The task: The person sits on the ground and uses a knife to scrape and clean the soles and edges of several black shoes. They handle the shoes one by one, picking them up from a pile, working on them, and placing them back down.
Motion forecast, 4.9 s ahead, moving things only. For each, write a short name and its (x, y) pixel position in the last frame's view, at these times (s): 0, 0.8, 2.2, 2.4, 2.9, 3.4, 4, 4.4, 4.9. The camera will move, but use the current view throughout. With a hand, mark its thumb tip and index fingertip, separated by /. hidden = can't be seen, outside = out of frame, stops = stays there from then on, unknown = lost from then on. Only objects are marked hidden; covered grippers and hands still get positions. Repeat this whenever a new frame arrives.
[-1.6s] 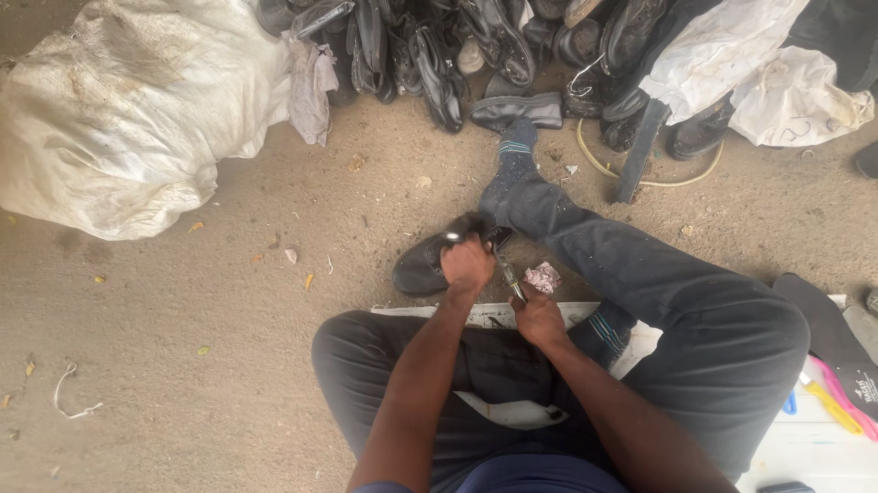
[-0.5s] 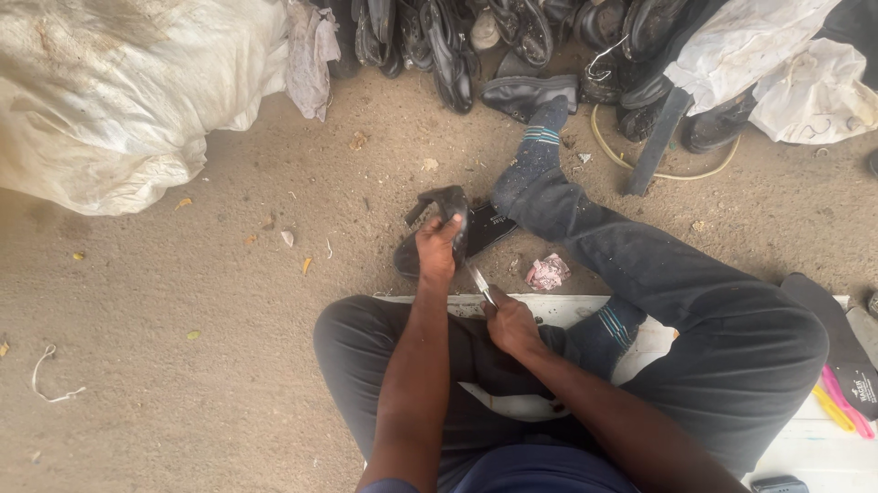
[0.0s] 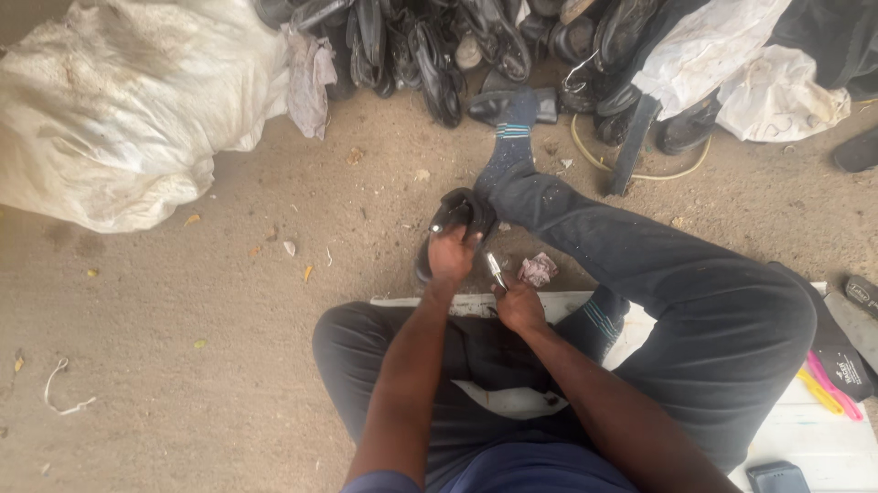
knife with yellow and white handle: (494, 270) (506, 271) (490, 271) (493, 241) (472, 247) (470, 267) (462, 262) (457, 270) (447, 272)
black slip-on shoe upper: (453, 230) (477, 225) (438, 247) (444, 243) (433, 254) (429, 260) (425, 258) (419, 266) (412, 274)
left hand: (483, 234)/(470, 233) (484, 234)/(486, 233) (437, 238)/(438, 193) (461, 228)/(432, 206) (455, 224)/(443, 230) (446, 229)/(434, 235) (443, 232)/(430, 238) (434, 236)/(420, 243) (419, 246)/(406, 252)
right hand: (496, 287)/(498, 278) (509, 283)/(511, 275) (501, 296)/(504, 276) (487, 243)/(491, 222) (478, 263)/(476, 244) (477, 284)/(478, 266) (465, 270)/(463, 252) (464, 285)/(463, 267) (462, 295)/(458, 279)

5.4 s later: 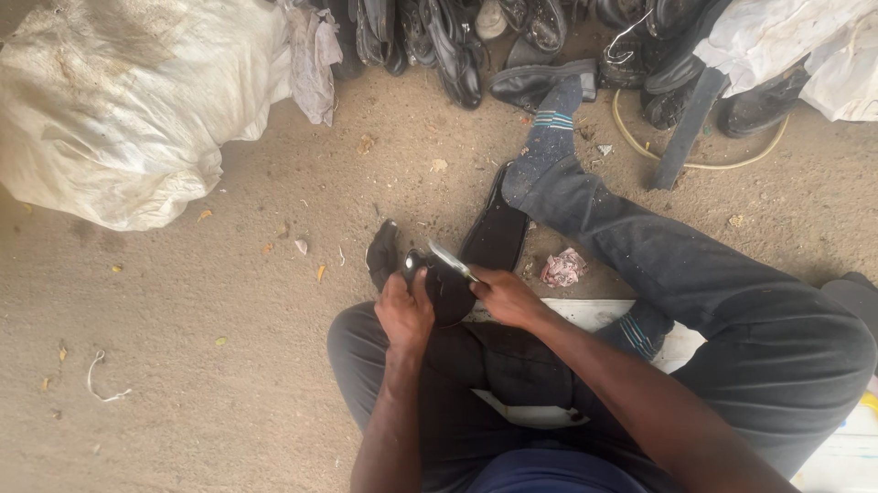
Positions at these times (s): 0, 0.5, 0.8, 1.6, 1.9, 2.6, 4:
knife with yellow and white handle: (453, 262) (463, 281) (553, 328) (569, 296) (552, 290) (545, 250) (549, 235)
black slip-on shoe upper: (428, 278) (413, 299) (436, 311) (394, 348) (398, 228) (409, 255) hidden
black shoe sole: (497, 231) (497, 231) (497, 231) (497, 231) (497, 231) (512, 254) (512, 232)
left hand: (422, 268)/(409, 285) (437, 308)/(424, 314) (457, 324)/(446, 328) (335, 359)/(343, 343) (416, 217)/(403, 210) (464, 278)/(465, 251) (489, 249)/(490, 263)
right hand: (470, 286)/(461, 265) (490, 301)/(481, 274) (584, 343)/(557, 320) (600, 332)/(588, 296) (566, 306)/(564, 286) (560, 284)/(561, 259) (562, 270)/(559, 259)

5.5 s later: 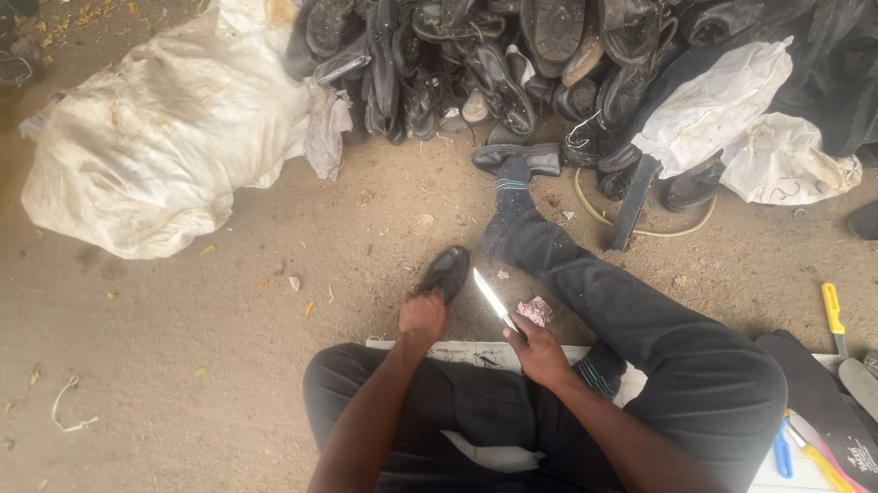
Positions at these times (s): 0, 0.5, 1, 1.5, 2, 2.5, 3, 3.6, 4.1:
knife with yellow and white handle: (494, 300) (498, 311) (469, 280) (475, 289) (462, 282) (466, 294) (476, 304) (476, 316) (484, 324)
black lace-up shoe upper: (442, 278) (461, 263) (455, 266) (457, 265) (458, 267) (457, 266) (457, 267) (459, 276) (460, 279)
left hand: (438, 301)/(435, 299) (464, 282)/(457, 269) (462, 296)/(457, 284) (459, 303)/(459, 284) (452, 289)/(454, 284) (451, 286)/(445, 280) (455, 291)/(452, 284) (459, 299)/(460, 297) (455, 296)/(454, 290)
right hand: (506, 331)/(513, 314) (517, 347)/(521, 326) (486, 303)/(488, 291) (492, 313)/(495, 300) (480, 309)/(485, 299) (479, 315)/(484, 306) (488, 322)/(492, 333) (481, 336)/(485, 345) (488, 347)/(493, 345)

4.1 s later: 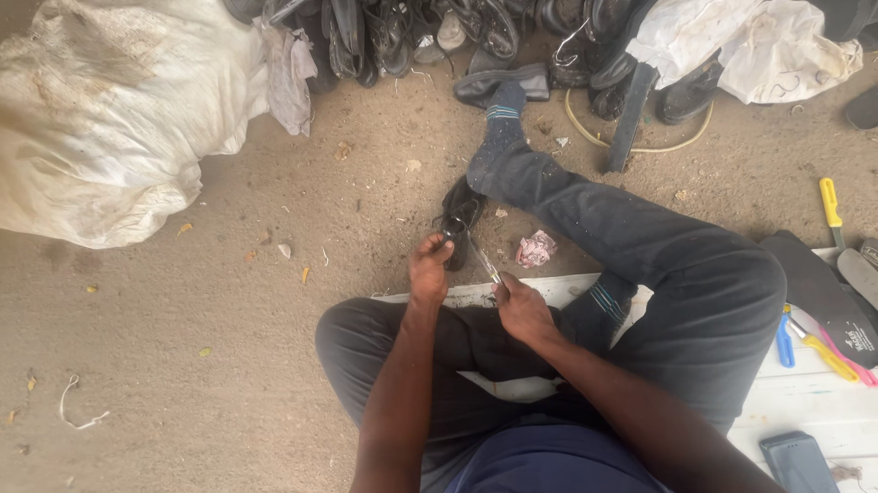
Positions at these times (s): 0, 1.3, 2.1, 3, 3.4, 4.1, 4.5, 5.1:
knife with yellow and white handle: (487, 263) (520, 275) (514, 278) (489, 222) (760, 150) (571, 247) (530, 248) (505, 254)
black lace-up shoe upper: (458, 219) (486, 228) (494, 229) (480, 233) (489, 234) (453, 237) (454, 231) (452, 230)
left hand: (454, 239)/(452, 232) (498, 251)/(498, 243) (479, 241)/(481, 231) (456, 253)/(465, 247) (487, 282)/(500, 266) (494, 247)/(500, 238) (503, 217)/(494, 225) (492, 213)/(492, 213)
right hand: (493, 285)/(498, 282) (520, 293)/(526, 284) (516, 298)/(512, 302) (498, 247)/(506, 246) (705, 206)/(721, 219) (573, 279)/(565, 276) (542, 269)/(538, 266) (506, 266)/(511, 271)

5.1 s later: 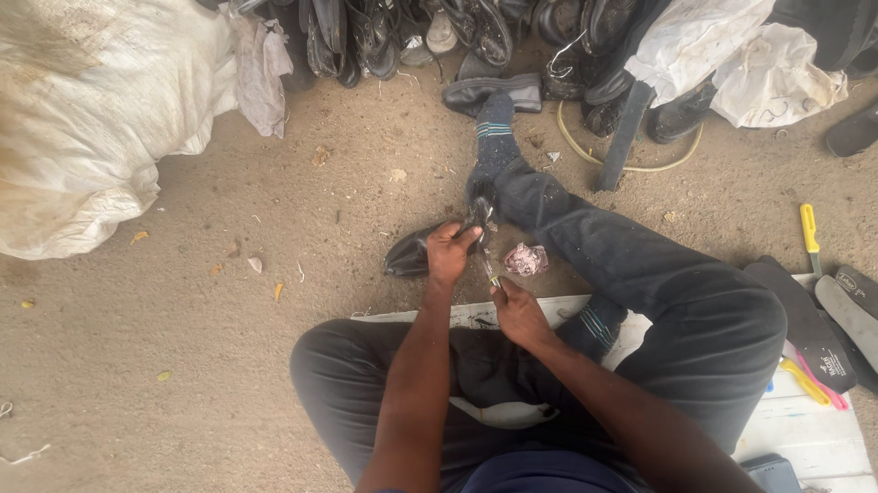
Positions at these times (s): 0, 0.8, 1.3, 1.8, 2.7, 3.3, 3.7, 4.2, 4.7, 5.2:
knife with yellow and white handle: (490, 270) (477, 274) (492, 257) (487, 263) (462, 327) (524, 284) (502, 277) (502, 286) (503, 278) (502, 290)
black lace-up shoe upper: (436, 244) (439, 237) (452, 237) (443, 237) (452, 243) (462, 206) (448, 216) (452, 217) (440, 217) (439, 219)
left hand: (479, 228)/(478, 228) (454, 209)/(454, 212) (475, 233)/(472, 221) (464, 238)/(457, 235) (452, 222)/(452, 214) (485, 228)/(450, 216) (468, 233)/(444, 221) (469, 234)/(447, 221) (454, 237)/(437, 222) (452, 233)/(434, 221)
right hand: (492, 283)/(496, 287) (483, 291)/(484, 282) (498, 269)/(499, 261) (493, 272)/(493, 265) (476, 353)/(479, 356) (534, 305)/(537, 297) (508, 289)/(514, 296) (517, 306)/(512, 314) (514, 295)/(517, 303) (508, 302)/(507, 306)

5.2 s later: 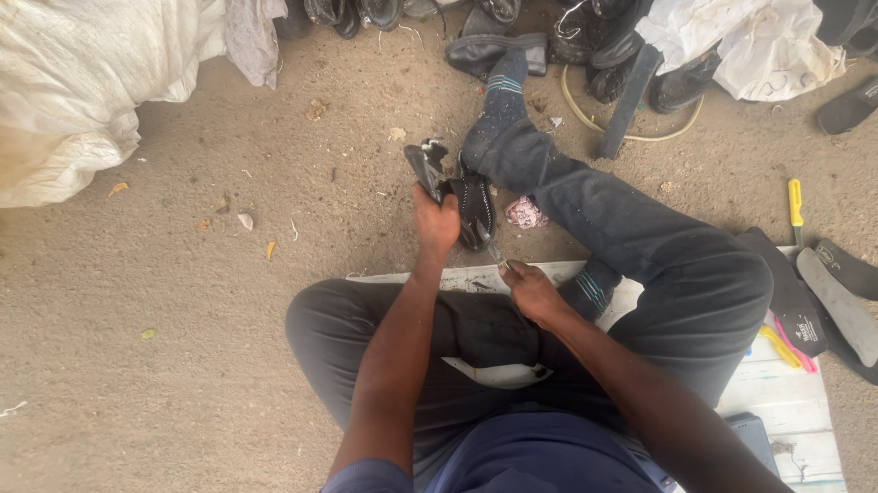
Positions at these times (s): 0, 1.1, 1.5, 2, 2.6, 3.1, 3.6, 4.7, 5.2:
knife with yellow and white handle: (497, 256) (491, 213) (460, 179) (471, 225) (447, 227) (510, 224) (541, 200) (626, 185) (506, 295)
black lace-up shoe upper: (436, 182) (429, 206) (428, 215) (417, 232) (421, 255) (439, 266) (497, 245) hidden hidden
black shoe sole with white stitching: (475, 210) (475, 210) (475, 210) (475, 210) (475, 210) (475, 210) (475, 210) (434, 233) (343, 217)
long gray sharpening bar: (628, 104) (628, 104) (628, 104) (628, 104) (628, 104) (628, 104) (628, 104) (582, 184) (549, 325)
left hand: (450, 197)/(431, 184) (398, 213)/(369, 186) (463, 200)/(441, 192) (444, 203)/(432, 200) (437, 231)/(421, 226) (405, 249)/(393, 246) (461, 251)/(450, 250) (422, 248)/(416, 250) (342, 245)/(332, 249)
right hand: (503, 268)/(500, 273) (498, 243)/(504, 220) (476, 205)/(477, 182) (481, 237)/(476, 219) (476, 244)/(472, 236) (506, 275)/(511, 248) (532, 246)/(544, 233) (590, 209)/(616, 206) (555, 318)/(567, 308)

